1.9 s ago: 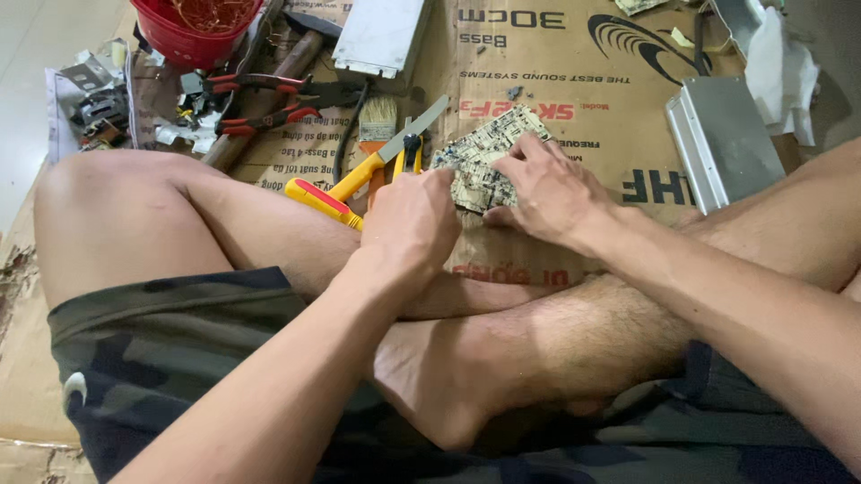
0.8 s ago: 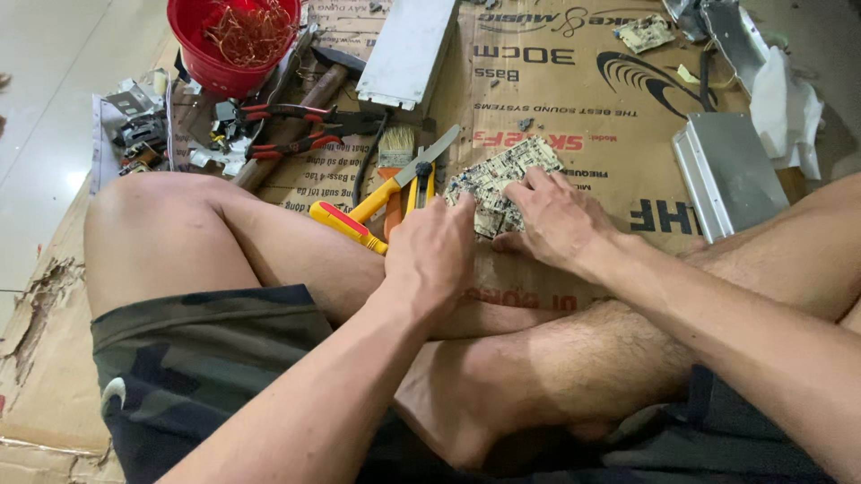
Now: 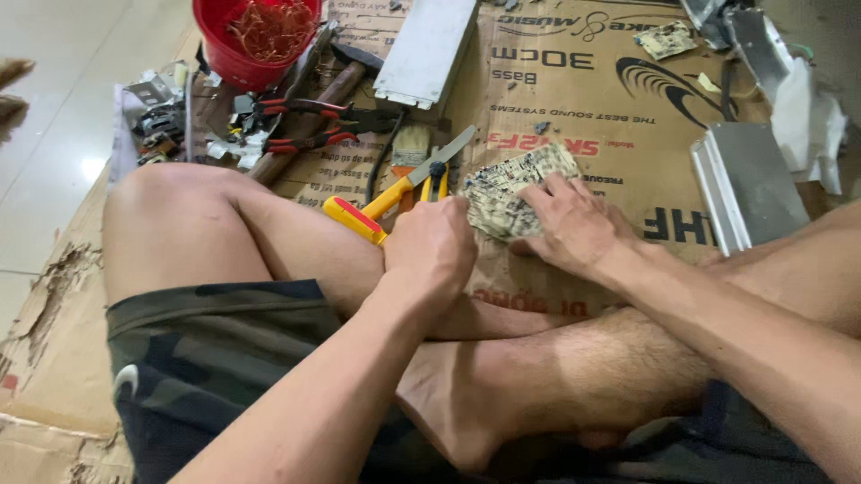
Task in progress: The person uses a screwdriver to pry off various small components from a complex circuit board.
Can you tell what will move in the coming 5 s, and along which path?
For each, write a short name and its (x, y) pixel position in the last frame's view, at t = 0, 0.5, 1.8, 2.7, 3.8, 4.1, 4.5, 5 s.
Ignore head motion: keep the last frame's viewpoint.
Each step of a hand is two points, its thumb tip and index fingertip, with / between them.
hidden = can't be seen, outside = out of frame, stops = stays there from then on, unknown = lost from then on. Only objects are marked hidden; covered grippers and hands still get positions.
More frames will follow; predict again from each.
small metal-tipped screwdriver: hidden hidden (471, 191) (481, 193) (473, 195) (472, 191) (506, 220) (522, 228)
left hand: (462, 220)/(461, 230) (452, 226)/(462, 228) (465, 228)/(476, 213) (478, 216)/(488, 215) (462, 219)/(473, 215) (465, 240)/(478, 216) (475, 249)/(497, 242) (507, 255)/(519, 253)
right hand: (519, 238)/(524, 200) (518, 238)/(525, 202) (528, 236)/(528, 205) (515, 233)/(529, 205) (512, 239)/(522, 201) (541, 254)/(549, 211) (540, 249)/(546, 210) (546, 249)/(548, 211)

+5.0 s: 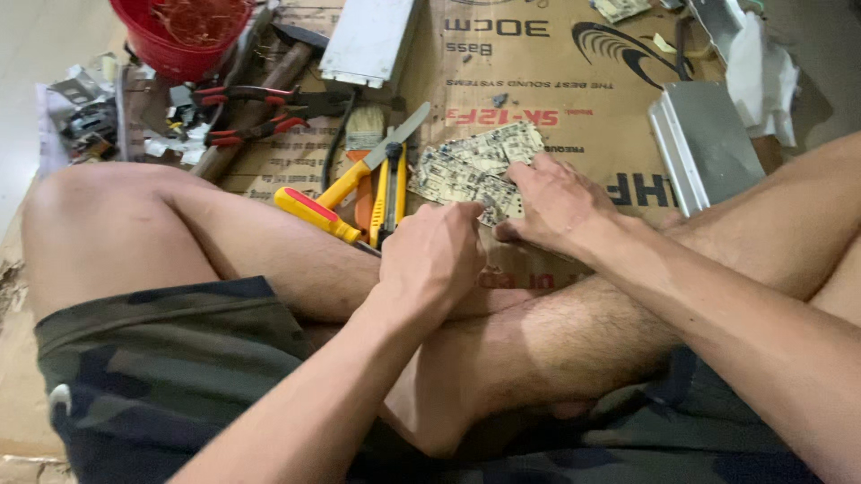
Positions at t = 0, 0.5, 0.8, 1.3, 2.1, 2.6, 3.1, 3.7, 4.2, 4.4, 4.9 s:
small metal-tipped screwdriver: (482, 206) (480, 193) (492, 205) (468, 214) (489, 222) (496, 202) (491, 198) (484, 193) (483, 196) (492, 195) (498, 197)
left hand: (467, 235)/(481, 232) (475, 235)/(484, 221) (472, 241)/(483, 222) (453, 251)/(468, 247) (465, 241)/(478, 235) (477, 220)/(493, 225) (481, 208)/(485, 216) (478, 226)/(482, 225) (477, 228)/(486, 208) (487, 218)/(495, 207) (490, 235)/(491, 215)
right hand: (512, 225)/(511, 187) (511, 218)/(508, 188) (510, 215)/(508, 185) (491, 224)/(508, 181) (502, 219)/(510, 178) (511, 191)/(508, 187) (516, 179)/(512, 189) (516, 205)/(510, 192) (519, 213)/(509, 188) (514, 217)/(507, 189) (510, 214)/(510, 182)

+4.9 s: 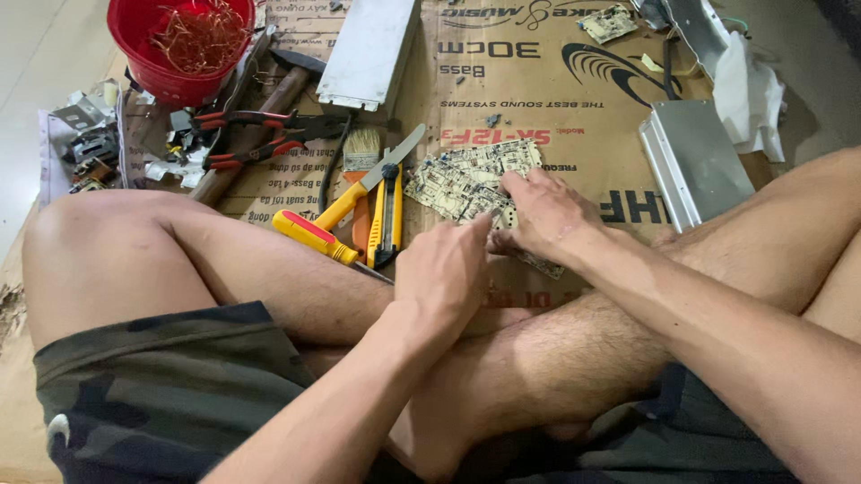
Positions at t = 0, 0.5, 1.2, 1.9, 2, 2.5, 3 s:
left hand: (484, 253)/(484, 232) (482, 228)/(491, 219) (470, 229)/(476, 233) (478, 213)/(476, 229) (485, 207)/(480, 224) (471, 226)/(470, 236) (467, 216)/(472, 214)
right hand: (503, 231)/(503, 199) (498, 232)/(500, 199) (519, 216)/(507, 208) (506, 189)/(513, 207) (504, 184)/(510, 199) (503, 237)/(508, 201) (499, 227)/(501, 195)

